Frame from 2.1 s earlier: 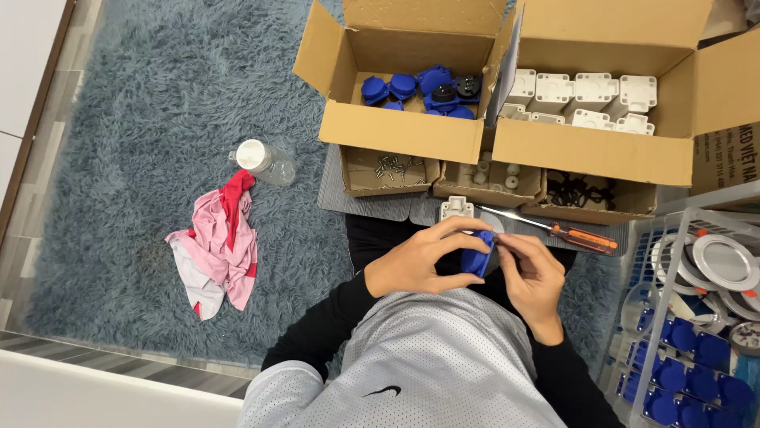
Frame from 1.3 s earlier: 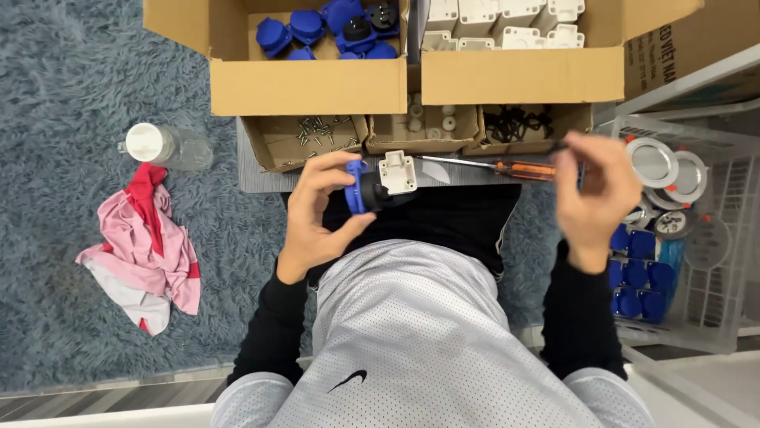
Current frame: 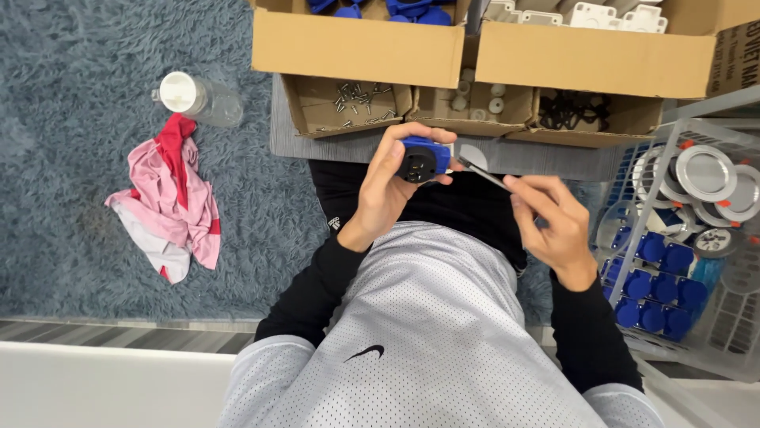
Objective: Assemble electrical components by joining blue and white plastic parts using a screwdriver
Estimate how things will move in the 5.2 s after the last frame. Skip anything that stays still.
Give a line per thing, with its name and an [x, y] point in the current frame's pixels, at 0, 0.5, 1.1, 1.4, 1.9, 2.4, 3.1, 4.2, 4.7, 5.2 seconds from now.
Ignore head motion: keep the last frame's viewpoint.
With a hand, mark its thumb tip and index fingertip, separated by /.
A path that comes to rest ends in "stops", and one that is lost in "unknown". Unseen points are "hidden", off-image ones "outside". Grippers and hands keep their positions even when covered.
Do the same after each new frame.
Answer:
blue socket with hinged lid and black core: [422, 160] [423, 161] [424, 161] [420, 168] [407, 163] [408, 160] [419, 161] [414, 165] [397, 163] [398, 160]
orange-handled screwdriver: [513, 190] [501, 191] [509, 192] [503, 204] [500, 199] [496, 186] [509, 189] [501, 203] [494, 190] [490, 182]
left hand: [396, 146]/[427, 133] [403, 148]/[428, 135] [426, 147]/[438, 144] [428, 155]/[437, 149] [418, 149]/[429, 142] [403, 141]/[424, 139] [403, 134]/[427, 139] [424, 178]/[441, 164] [370, 142]/[414, 143] [370, 136]/[415, 139]
right hand: [517, 194]/[506, 180] [506, 193]/[485, 188] [505, 191]/[482, 189] [487, 198]/[470, 190] [487, 195]/[474, 184] [486, 184]/[474, 176] [497, 176]/[474, 175] [481, 197]/[469, 189] [477, 184]/[470, 175] [472, 176]/[467, 172]

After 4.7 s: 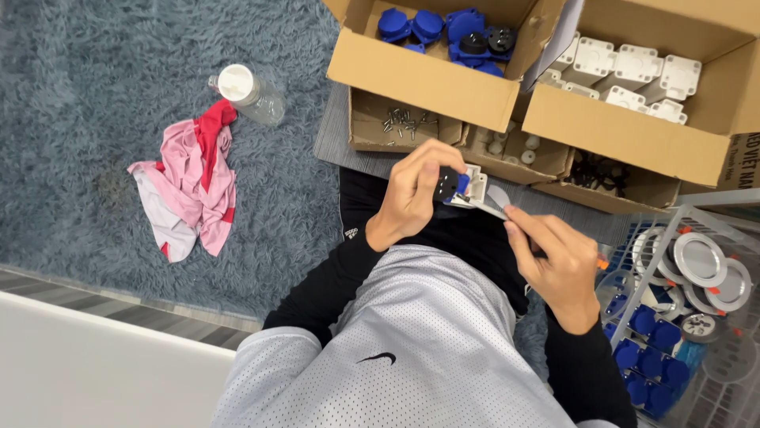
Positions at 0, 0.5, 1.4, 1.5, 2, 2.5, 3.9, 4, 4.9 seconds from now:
blue socket with hinged lid and black core: [449, 184] [451, 182] [418, 177] [407, 169] [433, 184] [471, 214] [480, 232] [473, 229] [474, 241]
orange-handled screwdriver: [525, 228] [514, 216] [497, 275] [474, 275] [451, 259] [484, 307] stops
left hand: [431, 160]/[466, 171] [433, 155]/[468, 167] [432, 170]/[435, 164] [426, 168]/[423, 154] [453, 206]/[452, 156] [463, 194]/[493, 191] [471, 211]/[494, 234] [469, 205]/[493, 227] [461, 228]/[486, 224]
right hand: [509, 220]/[504, 211] [507, 212]/[503, 207] [473, 241]/[469, 236] [453, 246]/[451, 241] [443, 244]/[439, 241] [450, 244]/[494, 204] [526, 233]/[505, 215] [498, 248]/[501, 214] [461, 272]/[499, 221]

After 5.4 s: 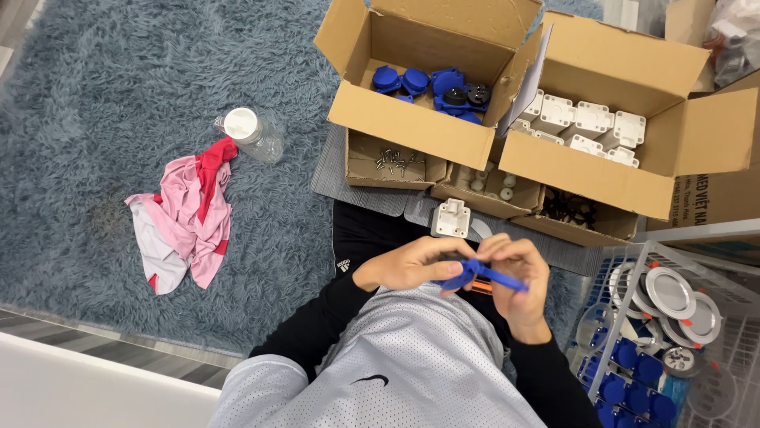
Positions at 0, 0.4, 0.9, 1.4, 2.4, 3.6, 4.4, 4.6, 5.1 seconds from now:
blue socket with hinged lid and black core: [465, 275] [477, 277] [468, 255] [473, 245] [471, 251] [469, 254] [459, 239] [459, 248] [446, 209]
left hand: [461, 268]/[481, 274] [476, 288]/[494, 252] [476, 277]/[483, 234] [476, 268]/[480, 221] [461, 257]/[483, 239] [466, 267]/[471, 211] [465, 257]/[482, 229] [469, 260]/[485, 225] [479, 221]/[474, 187]
right hand: [525, 298]/[499, 259] [454, 288]/[488, 248] [486, 259]/[486, 225] [481, 266]/[492, 234] [466, 264]/[485, 227] [454, 274]/[484, 236] [495, 258]/[477, 223] [488, 254]/[483, 229] [492, 258]/[483, 240]

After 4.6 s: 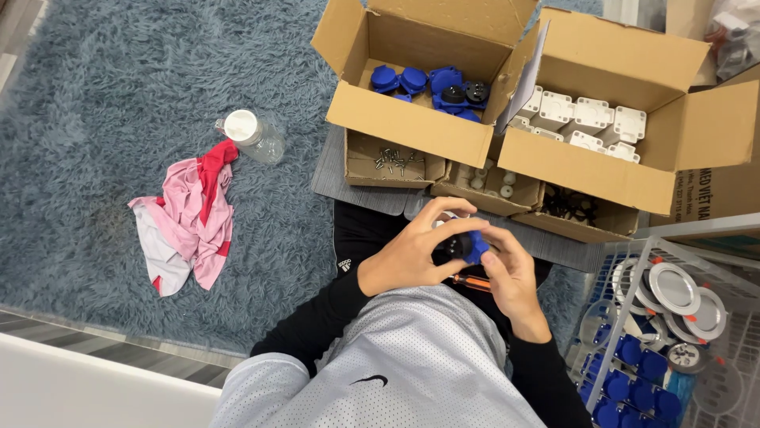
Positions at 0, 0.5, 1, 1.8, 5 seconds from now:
blue socket with hinged lid and black core: [461, 246] [451, 204] [394, 54] [374, 54] [374, 54]
clear bottle with white lid: [254, 136] [254, 136] [254, 136] [255, 135] [654, 178]
left hand: [471, 258]/[486, 223] [480, 219]/[474, 185] [401, 66]/[406, 42] [277, 139]/[233, 106] [417, 423]/[385, 348]
right hand: [490, 251]/[484, 226] [494, 255]/[484, 238] [466, 268]/[456, 257] [479, 274]/[474, 267] unknown

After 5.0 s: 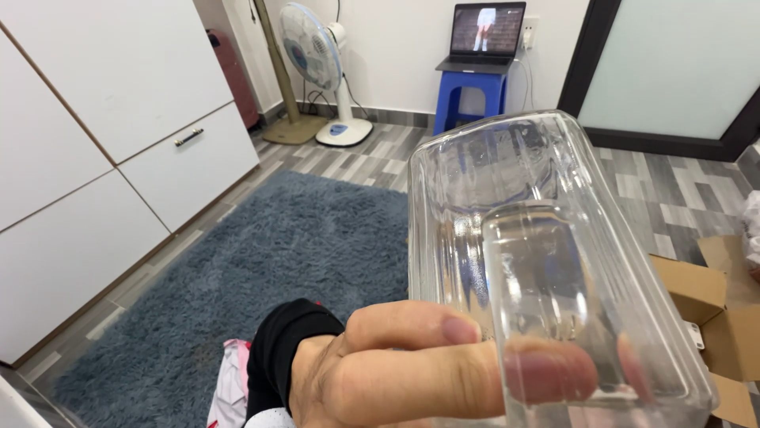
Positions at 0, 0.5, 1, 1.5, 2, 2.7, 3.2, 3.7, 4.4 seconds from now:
clear bottle with white lid: [552, 273] [493, 338] [377, 279] [338, 323] [345, 340] stops
white plastic socket housing: [512, 398] [512, 398] [512, 398] [512, 398] [512, 398] [512, 397] [506, 407] [516, 412] [517, 414]
small thin pale plastic piece: [547, 419] [547, 419] [547, 419] [547, 419] [547, 419] [547, 419] [544, 412] outside outside
left hand: [486, 392]/[471, 348] [508, 386]/[506, 328] [407, 318]/[360, 239] [350, 325]/[324, 304] [357, 340]/[330, 321] outside/[499, 376] outside/[497, 386] outside/[522, 385] outside/[525, 385]

